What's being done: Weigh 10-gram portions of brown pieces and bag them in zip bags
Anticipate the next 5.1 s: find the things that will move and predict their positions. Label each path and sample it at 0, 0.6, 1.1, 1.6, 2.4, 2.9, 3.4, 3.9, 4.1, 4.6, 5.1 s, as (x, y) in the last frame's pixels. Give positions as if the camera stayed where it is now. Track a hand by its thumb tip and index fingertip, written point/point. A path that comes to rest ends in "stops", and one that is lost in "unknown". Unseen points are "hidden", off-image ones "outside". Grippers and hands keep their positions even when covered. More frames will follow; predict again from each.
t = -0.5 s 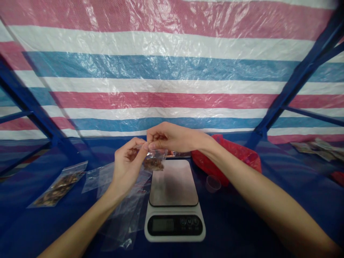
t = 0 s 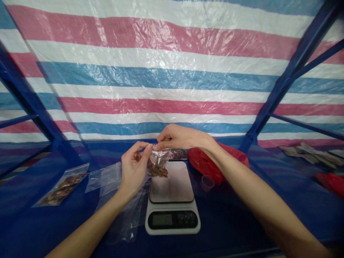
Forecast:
small zip bag of brown pieces: (159, 162) (158, 159) (158, 157) (159, 163) (161, 164) (163, 156) (142, 142) (77, 149) (70, 179) (64, 186) (64, 186)
left hand: (154, 145)/(153, 149) (151, 148)/(151, 152) (151, 146)/(151, 151) (154, 149)/(153, 153) (154, 149)/(151, 155) (157, 150)/(157, 150) (150, 142)/(143, 136) (92, 154)/(78, 136) (74, 171)/(71, 157) (134, 146)/(140, 138) (133, 154)/(142, 150)
right hand: (156, 149)/(169, 152) (154, 149)/(157, 151) (160, 146)/(163, 146) (153, 154)/(160, 154) (154, 154)/(162, 154) (154, 144)/(163, 146) (168, 116)/(167, 123) (194, 146)/(192, 150) (189, 158)/(193, 164) (220, 165)/(217, 167) (203, 157)/(199, 156)

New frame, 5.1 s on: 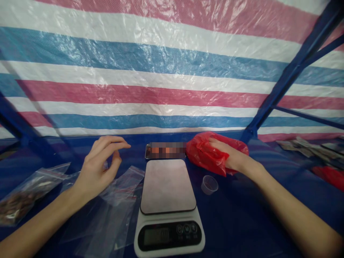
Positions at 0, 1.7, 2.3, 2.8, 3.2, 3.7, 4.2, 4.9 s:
left hand: (119, 153)/(131, 148) (120, 155)/(132, 156) (116, 151)/(126, 153) (116, 151)/(126, 152) (119, 152)/(127, 154) (117, 150)/(125, 155) (123, 155)/(127, 161) (123, 157)/(127, 162)

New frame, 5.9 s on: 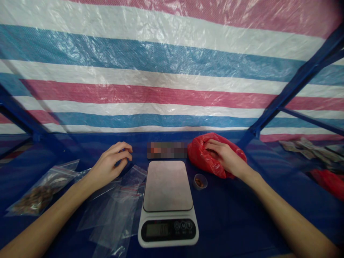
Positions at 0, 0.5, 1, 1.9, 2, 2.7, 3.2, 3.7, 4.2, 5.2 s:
small oval brown piece: hidden hidden hidden (169, 179) (169, 179) (181, 173) hidden hidden hidden hidden
left hand: (127, 157)/(131, 162) (128, 157)/(131, 162) (129, 156)/(133, 162) (131, 157)/(135, 161) (134, 158)/(138, 162) (187, 172)/(186, 177) (193, 168)/(195, 170) (135, 155)/(138, 154) (136, 158)/(141, 156) unknown
right hand: (207, 150)/(202, 153) (214, 144)/(211, 144) (207, 166)/(204, 166) (201, 187)/(198, 185) (201, 187)/(198, 185) (207, 160)/(205, 163) (213, 150)/(205, 150) (214, 152)/(200, 148) (213, 148)/(206, 152) (202, 178)/(197, 180)

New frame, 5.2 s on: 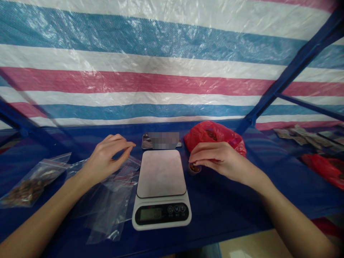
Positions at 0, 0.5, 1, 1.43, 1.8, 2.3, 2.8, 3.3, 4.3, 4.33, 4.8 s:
long brown piece: hidden hidden hidden hidden (210, 189) (210, 189) (210, 189) (203, 185) (202, 186) (203, 186) (202, 177)
right hand: (195, 163)/(190, 166) (192, 169)/(191, 173) (194, 169)/(192, 174) (194, 168)/(191, 173) (194, 167)/(192, 171) (203, 171)/(204, 172) (213, 199)/(209, 183) (207, 182)/(205, 181) (207, 197)/(210, 191) (208, 198)/(209, 190) (201, 181)/(200, 182)

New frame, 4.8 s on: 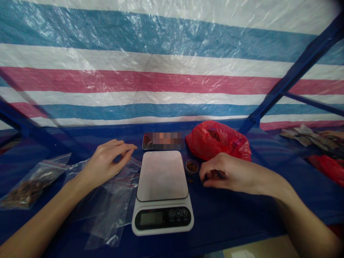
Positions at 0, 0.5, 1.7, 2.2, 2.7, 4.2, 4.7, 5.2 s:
right hand: (203, 184)/(203, 185) (192, 181)/(188, 181) (195, 183)/(195, 187) (197, 161)/(192, 162) (221, 129)/(218, 132) (202, 149)/(201, 152) (191, 166)/(185, 169) (194, 159)/(189, 159)

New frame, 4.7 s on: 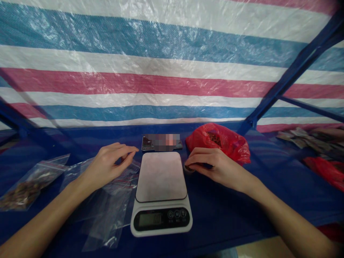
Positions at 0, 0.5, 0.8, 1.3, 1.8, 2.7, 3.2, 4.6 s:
right hand: (190, 167)/(184, 170) (193, 160)/(188, 160) (218, 136)/(213, 137) (212, 142)/(199, 141) (210, 137)/(208, 136) (194, 162)/(189, 159) (190, 166)/(185, 165) (200, 239)/(184, 219)

